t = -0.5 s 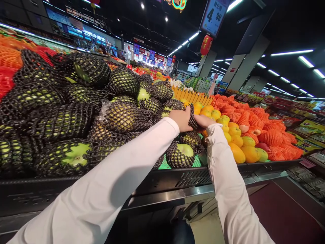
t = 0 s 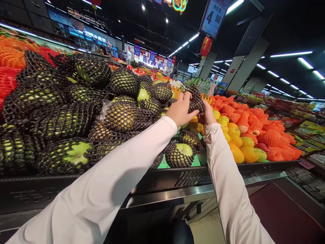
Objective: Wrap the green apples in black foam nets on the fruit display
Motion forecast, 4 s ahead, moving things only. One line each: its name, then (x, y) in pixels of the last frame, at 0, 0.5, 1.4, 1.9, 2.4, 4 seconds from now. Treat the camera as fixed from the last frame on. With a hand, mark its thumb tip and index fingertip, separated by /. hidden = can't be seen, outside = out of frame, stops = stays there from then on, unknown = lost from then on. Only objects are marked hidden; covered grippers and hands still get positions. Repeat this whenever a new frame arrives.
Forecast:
black foam net: (196, 100) (202, 96) (192, 95) (195, 99) (196, 108) (197, 111)
green fruit: hidden (184, 124) (184, 124) (184, 124) (184, 124) (187, 117)
left hand: (197, 112)/(193, 100) (192, 108)/(196, 103) (197, 103)/(188, 103) (195, 111)/(188, 95) (182, 117)/(186, 106) (187, 127)/(187, 107)
right hand: (200, 98)/(197, 108) (202, 95)/(196, 99) (205, 94)/(205, 95) (203, 97)/(206, 97) (202, 95)/(197, 98) (198, 104)/(205, 105)

